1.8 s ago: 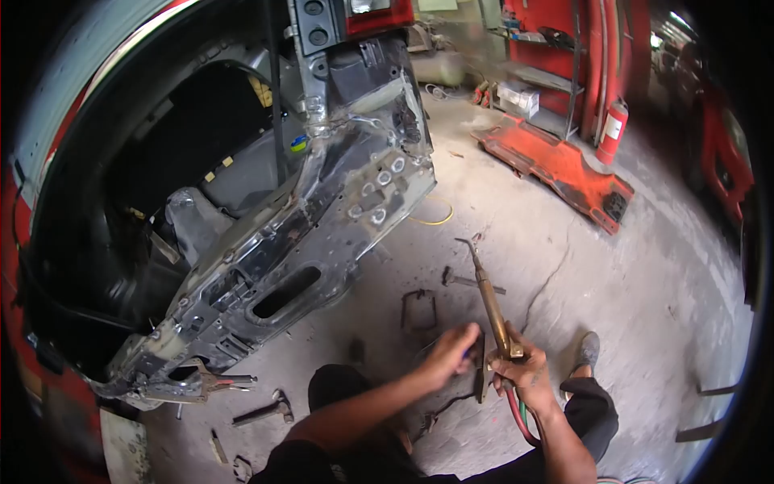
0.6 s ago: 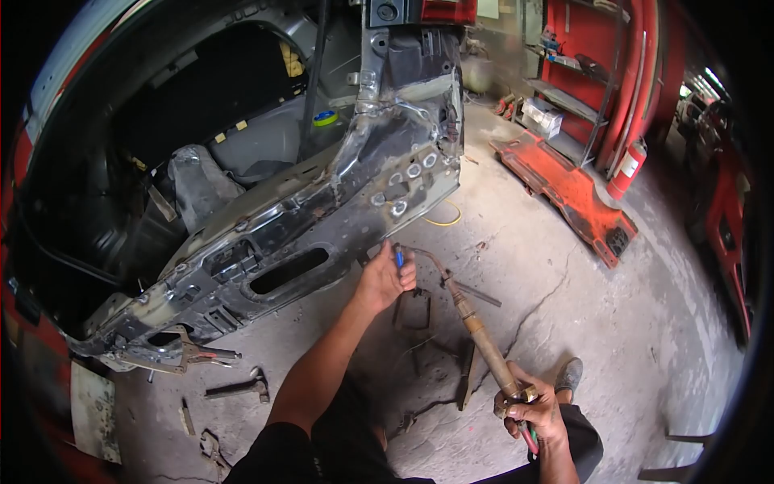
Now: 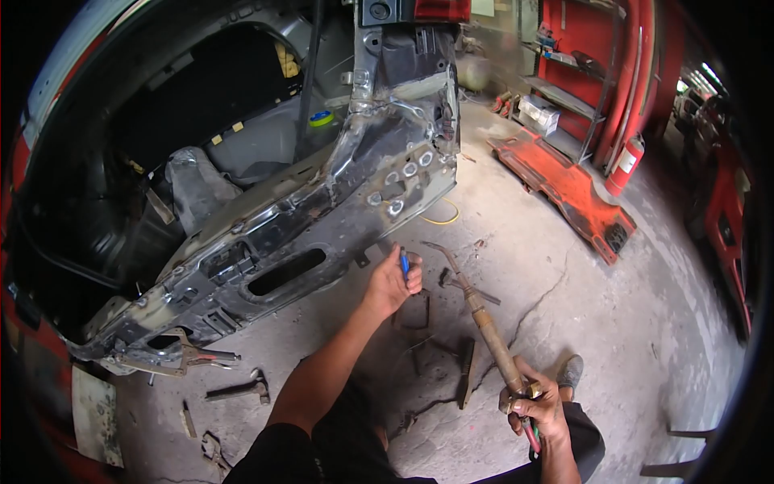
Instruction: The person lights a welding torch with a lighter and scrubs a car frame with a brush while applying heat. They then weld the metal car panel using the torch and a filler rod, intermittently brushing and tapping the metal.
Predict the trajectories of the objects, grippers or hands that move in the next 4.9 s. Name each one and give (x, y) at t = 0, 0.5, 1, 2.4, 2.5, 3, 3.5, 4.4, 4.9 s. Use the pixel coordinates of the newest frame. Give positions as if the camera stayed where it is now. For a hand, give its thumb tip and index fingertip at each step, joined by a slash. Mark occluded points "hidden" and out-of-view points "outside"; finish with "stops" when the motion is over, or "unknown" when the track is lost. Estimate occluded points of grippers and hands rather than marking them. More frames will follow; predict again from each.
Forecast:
brass welding torch: (493, 339) (494, 337) (526, 324) (554, 320) (555, 322) (552, 318) (532, 322) (528, 320) (519, 329)
blue lighter: (404, 264) (416, 283) (428, 346) (404, 377) stops
wooden-handled wire brush: (466, 371) (466, 371) (466, 371) (466, 371) (466, 371) (466, 371) (466, 371) (466, 366) (424, 338)
left hand: (393, 244)/(417, 262) (419, 262)/(429, 275) (434, 353)/(431, 342) (332, 258)/(332, 251) (338, 258)/(337, 247) (375, 262)/(371, 231) (394, 367)/(389, 362) (465, 392)/(457, 386) (416, 351)/(413, 343)
right hand: (512, 406)/(511, 362) (510, 400)/(513, 357) (518, 370)/(535, 342) (558, 354)/(546, 364) (562, 354)/(550, 366) (558, 352)/(548, 362) (547, 344)/(531, 348) (539, 350)/(535, 339) (527, 355)/(523, 338)

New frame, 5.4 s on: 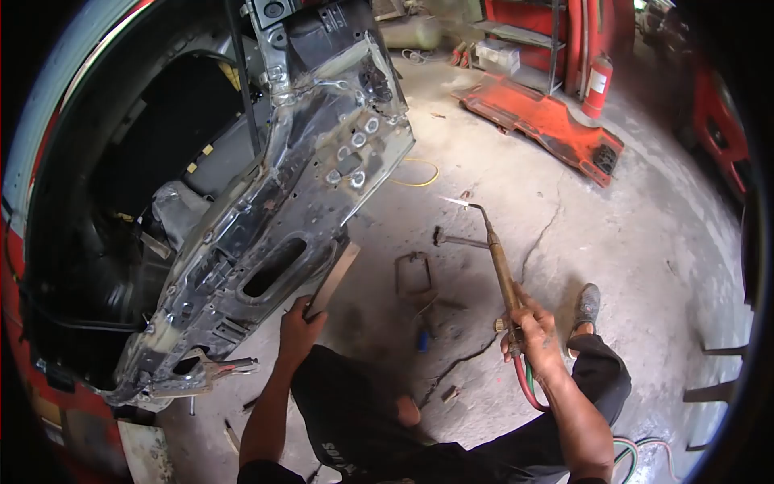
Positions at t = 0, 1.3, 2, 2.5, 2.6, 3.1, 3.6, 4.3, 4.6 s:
brass welding torch: (504, 276) (397, 262) stops
wooden-handled wire brush: (333, 281) (303, 273) (309, 262) (314, 259) (314, 259) (316, 255) (318, 253) stops
left hand: (324, 316)/(314, 299) (302, 314)/(292, 292) (307, 305)/(297, 282) (310, 303)/(300, 279) (310, 302)/(300, 278) (311, 298)/(301, 274) stops
right hand: (518, 315)/(514, 288) (416, 312)/(412, 276) stops

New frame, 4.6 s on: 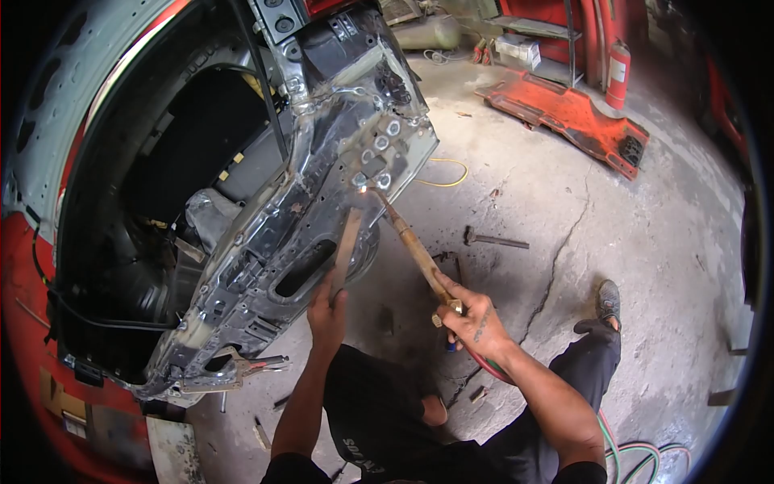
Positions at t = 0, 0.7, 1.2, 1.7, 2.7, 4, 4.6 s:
brass welding torch: (421, 258) (421, 261) (422, 256) (433, 253) (537, 229) (549, 236) (554, 244)
wooden-handled wire brush: (346, 249) (346, 248) (347, 248) (345, 245) (366, 214) (379, 247) (381, 264)
right hand: (442, 312)/(437, 275) (442, 315)/(436, 278) (443, 313)/(439, 274) (451, 310)/(448, 272) (551, 282)/(550, 246) (563, 274)/(568, 257) (560, 269)/(570, 255)

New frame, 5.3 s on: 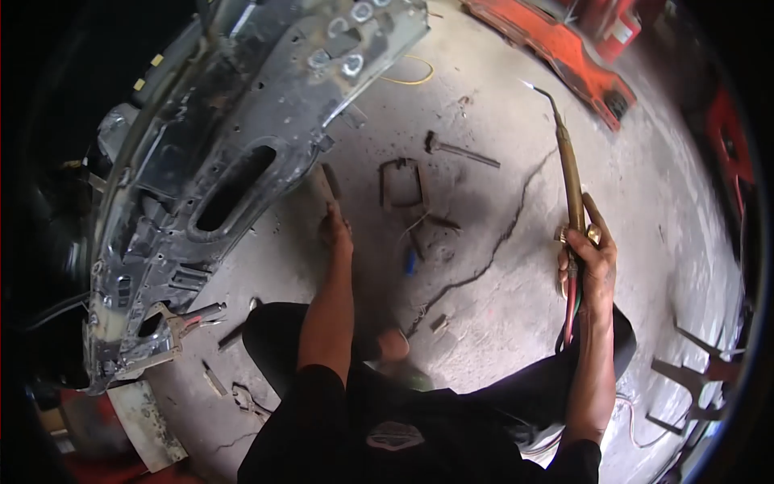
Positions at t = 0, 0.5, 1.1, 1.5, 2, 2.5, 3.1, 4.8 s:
brass welding torch: (571, 184) (570, 201) (547, 208) (581, 166) (563, 120) (551, 134) (508, 112) (483, 111)
wooden-handled wire brush: (328, 191) (334, 199) (345, 214) (358, 230) stops
coiled filler wire: (399, 246) (397, 245) (393, 244) (347, 217) (334, 186) (332, 198) (318, 196) (311, 187)
left hand: (333, 209)/(339, 218) (399, 248)/(393, 246) (398, 216)/(404, 216) (348, 211)/(355, 205) (331, 177)/(340, 170) (330, 180)/(334, 175) (315, 168)/(319, 167) (309, 163)/(317, 162)
right hand: (571, 232)/(582, 200) (581, 260)/(582, 221) (577, 296)/(567, 230) (638, 266)/(609, 190) (630, 196)/(592, 146) (612, 207)/(584, 156) (578, 169)/(544, 134) (552, 153)/(520, 128)

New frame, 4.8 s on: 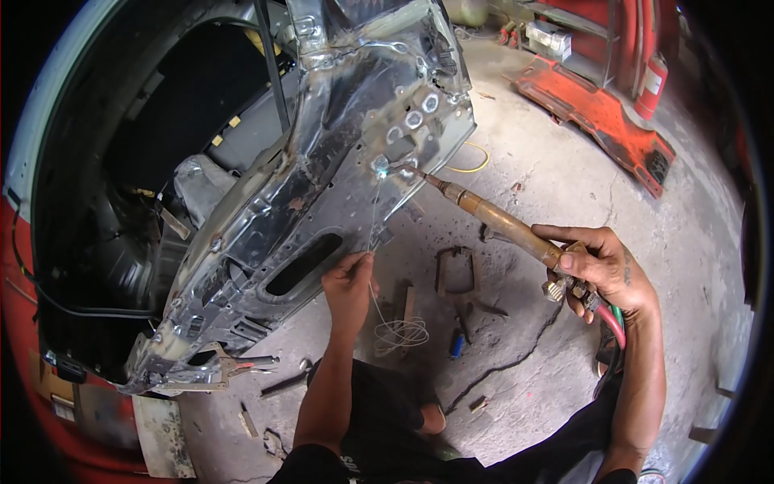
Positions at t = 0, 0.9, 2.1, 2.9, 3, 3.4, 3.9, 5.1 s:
right hand: (556, 259)/(539, 233) (552, 293)/(538, 235) (550, 287)/(537, 235) (559, 265)/(542, 236) (558, 263)/(541, 236) (549, 289)/(538, 236) (548, 290)/(536, 237) (561, 268)/(540, 237)

